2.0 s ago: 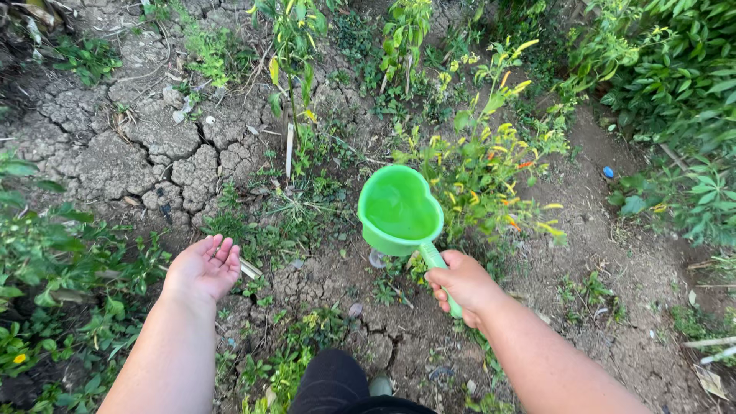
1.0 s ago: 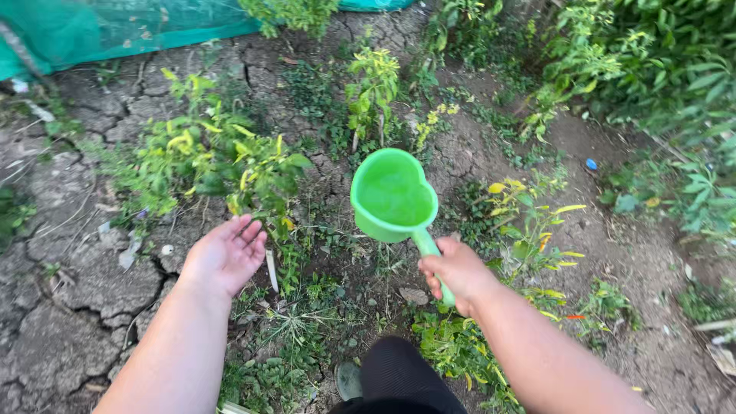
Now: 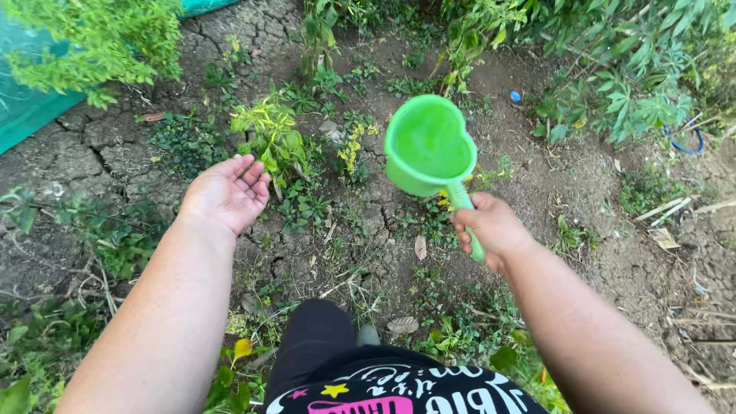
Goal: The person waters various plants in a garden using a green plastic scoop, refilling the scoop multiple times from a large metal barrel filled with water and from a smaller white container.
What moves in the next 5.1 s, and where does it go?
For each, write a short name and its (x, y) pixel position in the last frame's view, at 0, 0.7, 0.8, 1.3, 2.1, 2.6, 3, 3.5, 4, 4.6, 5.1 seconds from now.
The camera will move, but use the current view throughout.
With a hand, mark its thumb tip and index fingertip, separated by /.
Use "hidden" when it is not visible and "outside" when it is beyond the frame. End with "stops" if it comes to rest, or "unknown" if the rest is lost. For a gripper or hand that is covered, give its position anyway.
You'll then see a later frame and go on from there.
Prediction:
green heart-shaped plastic scoop: (430, 148) (420, 41) (416, 27) outside outside outside outside outside outside outside outside
left hand: (239, 158)/(250, 160) (237, 34)/(247, 40) (238, 18)/(247, 25) (276, 6)/(283, 12) outside outside outside outside outside outside outside
right hand: (454, 220)/(457, 212) (434, 104)/(436, 100) (429, 87)/(432, 84) (456, 42)/(457, 39) outside outside outside outside outside outside outside

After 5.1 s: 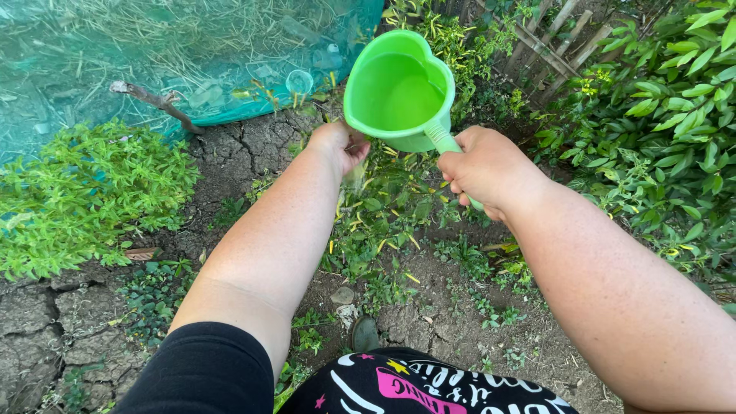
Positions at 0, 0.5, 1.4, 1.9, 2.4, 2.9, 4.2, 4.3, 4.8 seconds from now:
green heart-shaped plastic scoop: (400, 92) (400, 84) (425, 48) (423, 77) (389, 87) (389, 92) (382, 63) (385, 69) (431, 136)
left hand: (353, 125)/(356, 122) (361, 119)/(365, 117) (372, 81)/(375, 81) (377, 117)/(378, 119) (353, 118)/(355, 119) (359, 125)/(361, 127) (339, 93)/(344, 93) (337, 99)/(343, 97) (360, 127)/(365, 127)
right hand: (445, 168)/(449, 172) (446, 162)/(447, 154) (460, 124)/(463, 116) (462, 152)/(465, 152) (432, 157)/(435, 148) (436, 165)/(441, 149) (420, 133)/(432, 116) (427, 141)/(429, 136) (470, 203)/(473, 205)

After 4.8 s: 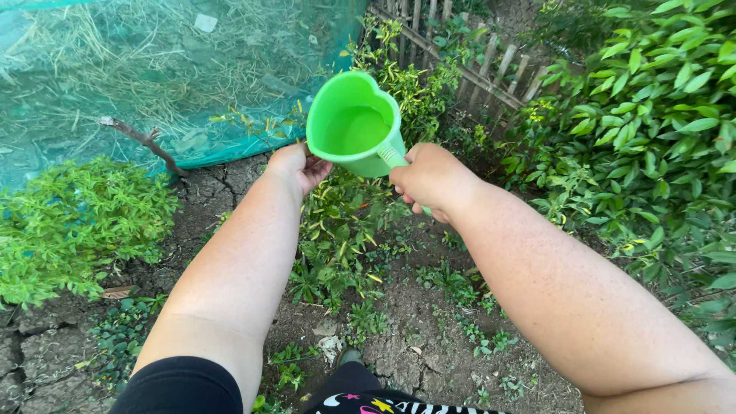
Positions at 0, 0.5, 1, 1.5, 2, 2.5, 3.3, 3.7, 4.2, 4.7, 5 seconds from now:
green heart-shaped plastic scoop: (355, 124) (374, 126) (336, 92) (323, 53) (341, 52) (354, 88) (307, 121) (271, 130) (312, 128) (333, 111) (315, 85)
left hand: (313, 141)/(319, 141) (326, 151)/(332, 150) (325, 136)/(326, 137) (310, 108)/(316, 108) (329, 103)/(334, 105) (343, 144)/(347, 146) (298, 169)/(307, 170) (275, 177)/(285, 173) (307, 175)/(315, 177) (330, 164)/(337, 164) (317, 145)/(322, 145)
right hand: (395, 179)/(400, 183) (413, 184)/(413, 186) (370, 147)/(384, 139) (351, 110)/(370, 108) (366, 109)/(386, 108) (379, 148)/(399, 147) (343, 181)/(362, 175) (318, 190)/(335, 181) (352, 191)/(370, 182) (367, 172)/(384, 167) (349, 145)/(366, 137)

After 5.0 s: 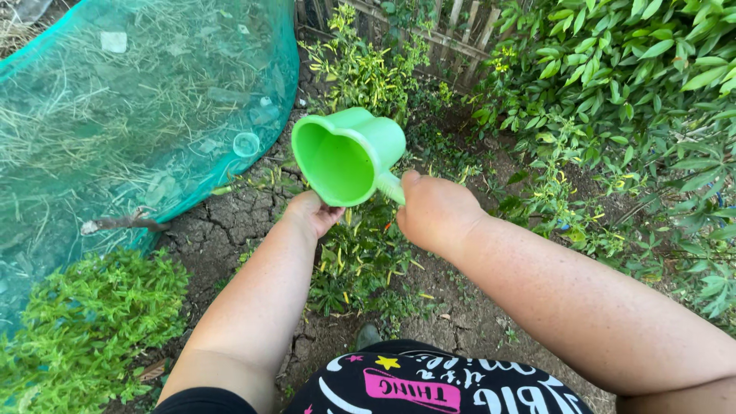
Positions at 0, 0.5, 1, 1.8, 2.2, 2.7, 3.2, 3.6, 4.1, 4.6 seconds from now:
green heart-shaped plastic scoop: (348, 155) (305, 114) (332, 85) (376, 148) (350, 163) (308, 134) (351, 135) (373, 161) (345, 157) (367, 154)
left hand: (330, 184)/(333, 181) (297, 160)/(303, 155) (318, 138)/(325, 135) (354, 185)/(360, 186) (338, 197)/(343, 197) (294, 169)/(302, 167) (338, 176)/(343, 178) (361, 199)/(364, 200) (344, 191)/(345, 189) (355, 190)/(360, 191)
right hand: (405, 210)/(416, 195) (366, 171)/(373, 155) (386, 153)/(398, 135) (430, 212)/(443, 194) (412, 225)/(422, 207) (377, 201)/(383, 182) (416, 206)/(425, 186) (439, 229)/(443, 215) (420, 228)/(421, 213) (443, 230)/(448, 208)

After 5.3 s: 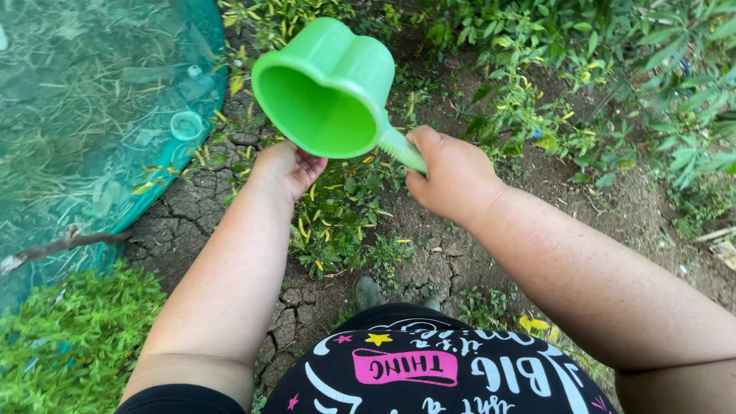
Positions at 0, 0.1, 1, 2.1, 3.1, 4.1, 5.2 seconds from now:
green heart-shaped plastic scoop: (324, 90) (346, 81) (678, 152) outside outside outside outside
left hand: (303, 138)/(310, 136) (310, 123)/(317, 122) (591, 152)/(593, 151) outside outside outside outside
right hand: (410, 175)/(413, 143) (425, 170)/(430, 141) (689, 246)/(685, 240) outside outside outside outside

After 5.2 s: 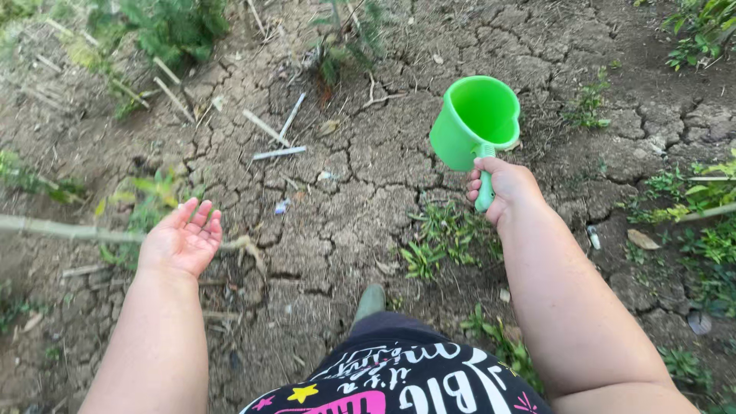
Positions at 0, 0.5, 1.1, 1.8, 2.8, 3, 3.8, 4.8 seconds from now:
green heart-shaped plastic scoop: (475, 123) outside outside outside outside outside outside outside
left hand: (185, 203)/(195, 201) (232, 76)/(240, 78) outside outside outside outside outside outside
right hand: (478, 160)/(477, 165) (493, 41)/(494, 46) outside outside outside outside outside outside

